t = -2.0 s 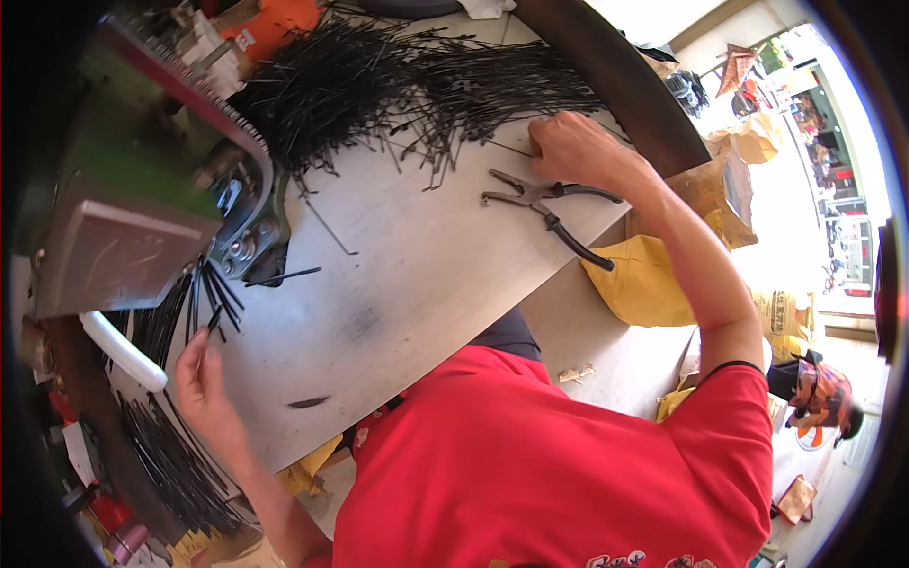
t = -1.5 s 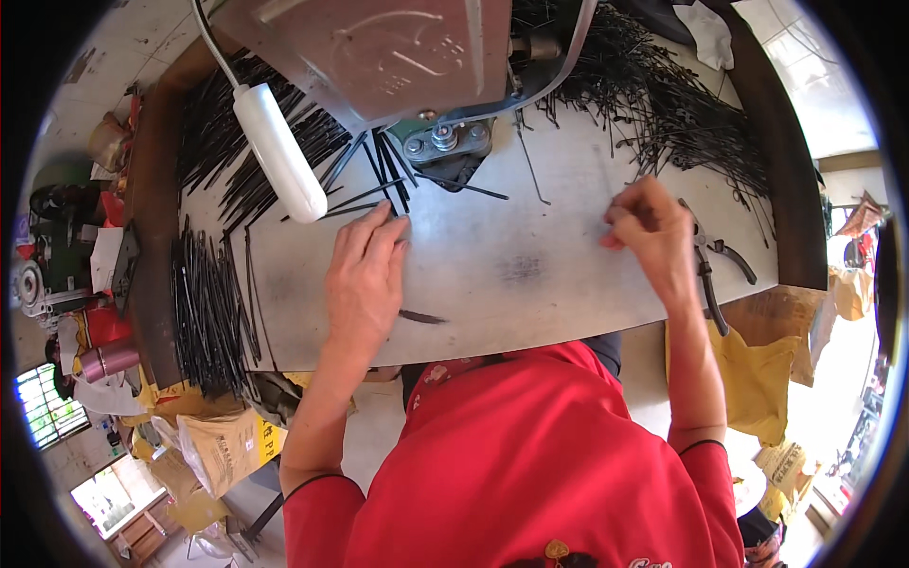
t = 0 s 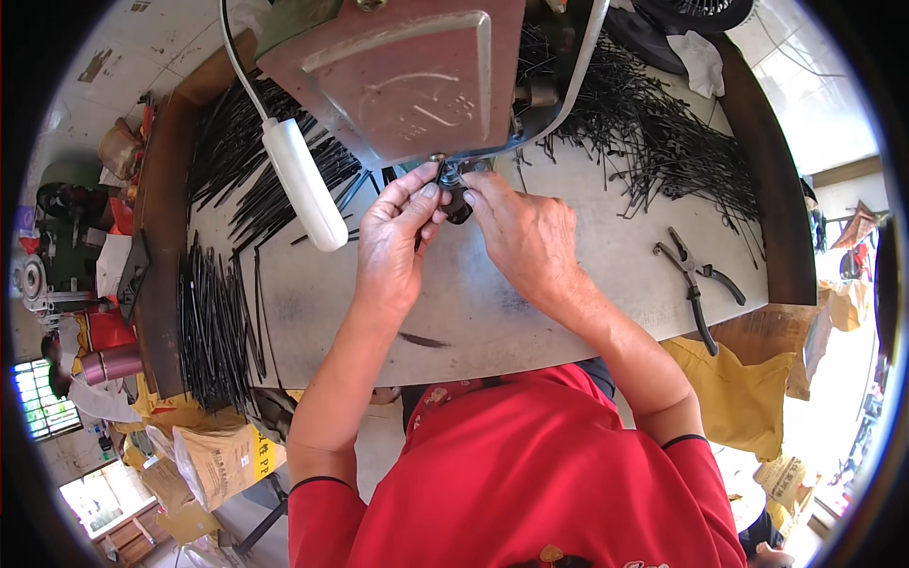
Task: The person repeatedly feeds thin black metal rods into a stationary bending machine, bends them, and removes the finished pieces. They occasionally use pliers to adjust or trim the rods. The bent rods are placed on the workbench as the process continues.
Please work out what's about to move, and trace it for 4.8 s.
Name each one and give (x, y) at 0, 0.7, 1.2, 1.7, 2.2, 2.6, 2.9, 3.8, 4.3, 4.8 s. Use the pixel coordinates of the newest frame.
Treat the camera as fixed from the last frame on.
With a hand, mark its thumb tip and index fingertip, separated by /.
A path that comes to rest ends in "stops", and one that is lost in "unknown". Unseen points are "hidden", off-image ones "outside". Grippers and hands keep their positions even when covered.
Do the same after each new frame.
thin hooked wire: hidden hidden hidden hidden hidden hidden hidden hidden (501, 251) (460, 183)
short black metal rod: (419, 234) (427, 237) (426, 240) (425, 238) (426, 236) hidden hidden (532, 282) (523, 264) (481, 212)
left hand: (434, 189)/(436, 170) (437, 188)/(439, 168) (437, 191)/(438, 171) (437, 190)/(439, 172) (438, 190)/(440, 172) (431, 191)/(438, 172) (445, 198)/(441, 184) (340, 187)/(338, 175) (309, 159)/(304, 146) (426, 185)/(428, 170)
right hand: (480, 202)/(484, 187) (483, 207)/(476, 184) (478, 209)/(478, 187) (479, 215)/(478, 189) (478, 210)/(477, 191) (471, 209)/(474, 196) (478, 208)/(475, 192) (523, 280)/(524, 274) (512, 261)/(507, 264) (477, 197)/(462, 199)

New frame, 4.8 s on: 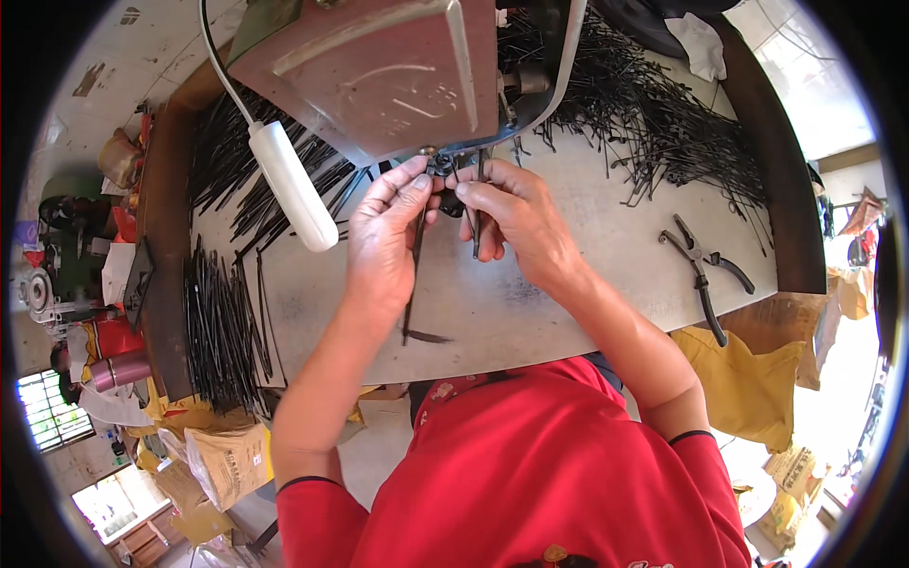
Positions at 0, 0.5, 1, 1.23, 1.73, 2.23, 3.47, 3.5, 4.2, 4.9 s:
thin hooked wire: (456, 176) (455, 174) (455, 175) (455, 175) hidden hidden hidden hidden hidden (515, 231)
short black metal rod: (479, 204) (476, 204) (477, 205) (477, 205) (473, 203) (476, 204) (473, 202) (474, 202) (474, 205) (536, 226)
long black metal rib: (415, 263) (430, 257) (427, 258) (429, 257) (435, 256) (444, 261) (433, 257) (433, 257) (420, 260) (408, 284)
left hand: (422, 179)/(424, 164) (434, 173)/(433, 162) (433, 178)/(434, 164) (434, 176)/(434, 163) (435, 177)/(433, 163) (436, 181)/(434, 173) (430, 185)/(435, 166) (431, 185)/(435, 166) (428, 182)/(425, 174) (422, 216)/(431, 210)
right hand: (473, 189)/(459, 192) (468, 187)/(461, 185) (468, 190)/(460, 188) (469, 188)/(460, 188) (466, 190)/(457, 185) (466, 193)/(461, 196) (466, 190)/(458, 187) (466, 189)/(458, 188) (461, 184)/(455, 192) (673, 275)/(716, 227)

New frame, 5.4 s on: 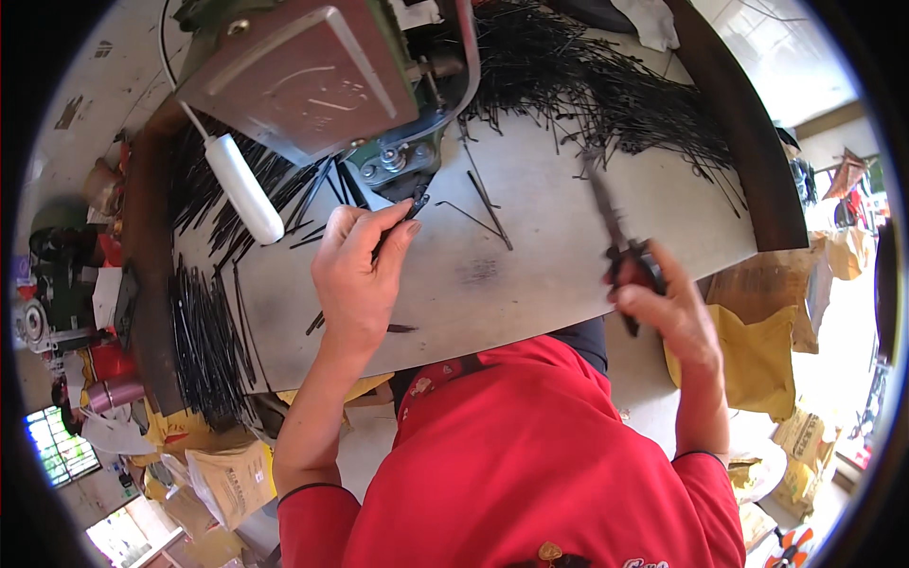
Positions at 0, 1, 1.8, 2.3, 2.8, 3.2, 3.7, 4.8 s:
black-handled pliers: (621, 244) (467, 261) (503, 265) (513, 243) (638, 228) (705, 219) stops
long black metal rib: (369, 260) (350, 273) (361, 287) (373, 280) (371, 281) (369, 282) (368, 283) (430, 298)
small silver nippers: hidden hidden hidden hidden hidden hidden (433, 268) (460, 228)
left hand: (412, 228)/(404, 209) (400, 234)/(391, 217) (408, 251)/(405, 235) (419, 249)/(410, 236) (328, 174)/(332, 169) (341, 152)/(325, 148) (405, 265)/(394, 250) (424, 222)/(440, 217)
right hand: (625, 282)/(624, 276) (503, 300)/(496, 299) (544, 307)/(528, 268) (555, 280)/(553, 240) (650, 283)/(663, 218) (704, 247)/(714, 215) (447, 272)/(451, 259) (470, 246)/(485, 248)

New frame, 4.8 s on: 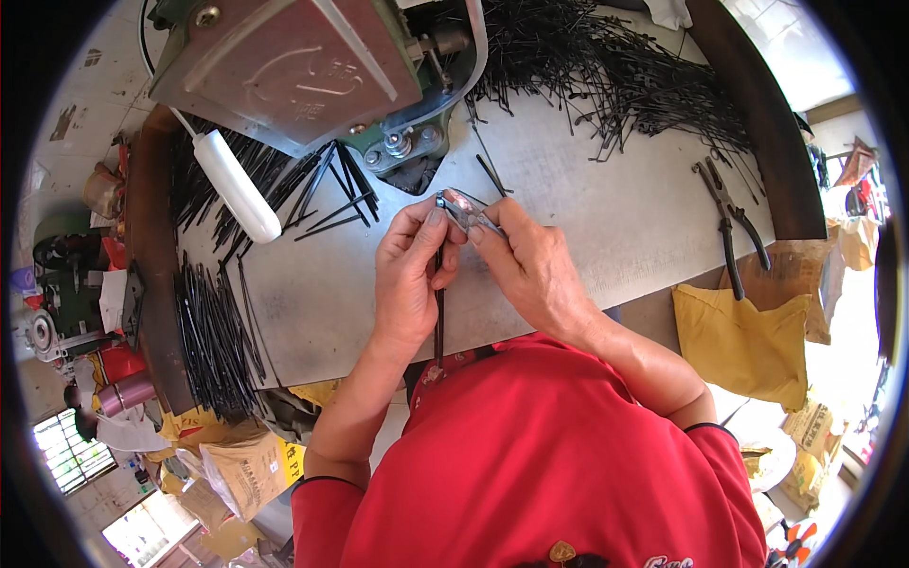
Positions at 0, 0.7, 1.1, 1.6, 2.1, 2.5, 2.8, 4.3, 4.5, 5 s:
thin hooked wire: (478, 201) (478, 201) (478, 201) (478, 201) (493, 211) (475, 241) (444, 188) (403, 152) hidden hidden
short black metal rod: (497, 186) (497, 186) (497, 186) (497, 186) (505, 194) (485, 242) (463, 204) (418, 176) (414, 176) (422, 176)
long black metal rib: (440, 288) (442, 285) (428, 305) (398, 297) (432, 293) (435, 287) (392, 253) (396, 236) (404, 234) (382, 246)
small silver nippers: (470, 214) (467, 203) (522, 107) hidden hidden hidden hidden hidden hidden hidden
left hand: (432, 209)/(449, 203) (435, 206)/(446, 197) (443, 248)/(453, 235) (404, 240)/(412, 229) (449, 227)/(443, 210) (453, 220)/(444, 199) (396, 186)/(393, 166) (390, 160)/(387, 143) stops
right hand: (481, 233)/(497, 234) (479, 217)/(490, 223) (515, 124)/(524, 128) (495, 142)/(500, 130) (523, 208)/(535, 206) (487, 247)/(489, 241) (458, 192)/(458, 199) (420, 159)/(421, 165) stops

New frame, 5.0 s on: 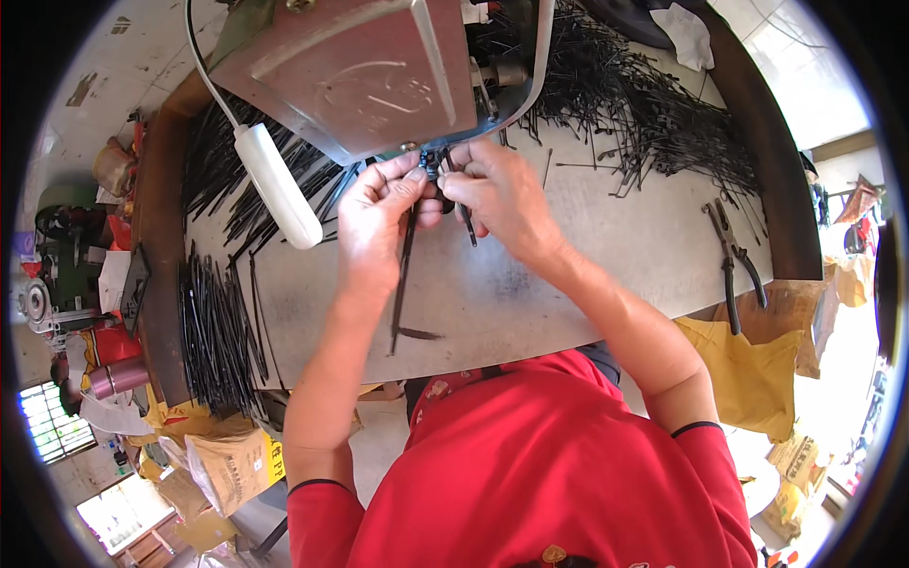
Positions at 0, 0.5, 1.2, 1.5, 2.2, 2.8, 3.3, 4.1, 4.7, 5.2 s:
short black metal rod: (460, 199) (465, 197) (436, 226) (445, 223) (483, 173) (473, 151) (466, 144) hidden hidden hidden
long black metal rib: (405, 260) (390, 266) (444, 278) (434, 273) (404, 207) (373, 177) (379, 170) (364, 255) (420, 267) (420, 255)
left hand: (419, 174)/(418, 161) (418, 172)/(411, 161) (449, 258)/(437, 228) (446, 255)/(437, 225) (393, 218)/(384, 198) (376, 171)/(360, 171) (379, 168)/(370, 168) (326, 180)/(341, 172) (412, 187)/(411, 185) (425, 170)/(422, 163)
right hand: (449, 181)/(455, 182) (450, 175)/(455, 181) (440, 206)/(436, 184) (455, 208)/(447, 188) (494, 165)/(486, 167) (511, 145)/(495, 143) (506, 135)/(492, 141) (626, 160)/(625, 152) (517, 225)/(510, 207) (450, 168)/(449, 177)

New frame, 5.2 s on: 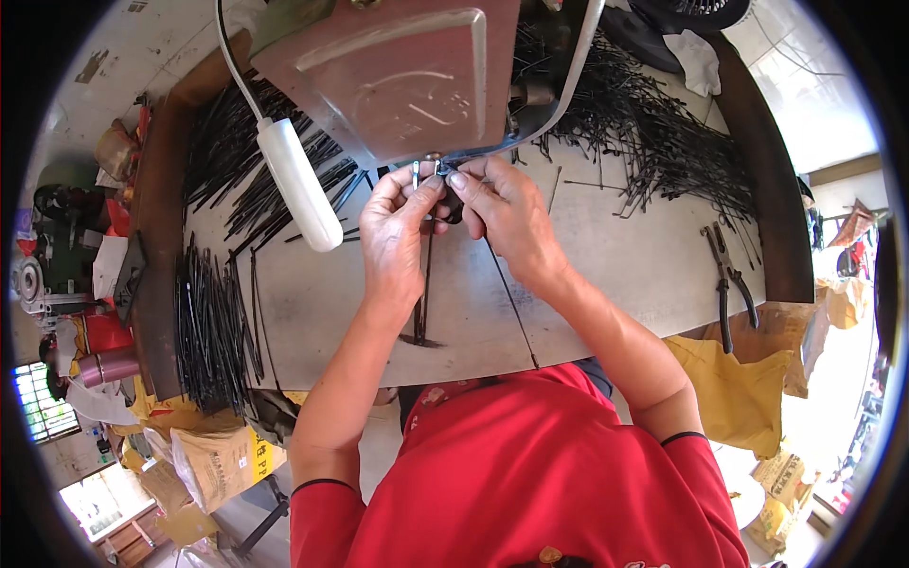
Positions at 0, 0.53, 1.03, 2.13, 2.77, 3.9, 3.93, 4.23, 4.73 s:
long black metal rib: (428, 263) (427, 264) hidden (470, 270) (475, 258) (449, 285) (454, 286) (467, 296) (449, 300)
long thin black rod: (501, 275) (505, 276) (504, 275) (517, 273) (512, 261) (517, 283) (514, 282) (508, 308) (460, 315)
right hand: (463, 179)/(460, 188) (459, 177)/(451, 183) (459, 176)/(450, 182) (476, 199)/(463, 206) (467, 183)/(455, 196) (470, 204)/(456, 213) (472, 206)/(457, 215) (476, 241)/(480, 239) (693, 278)/(729, 249)

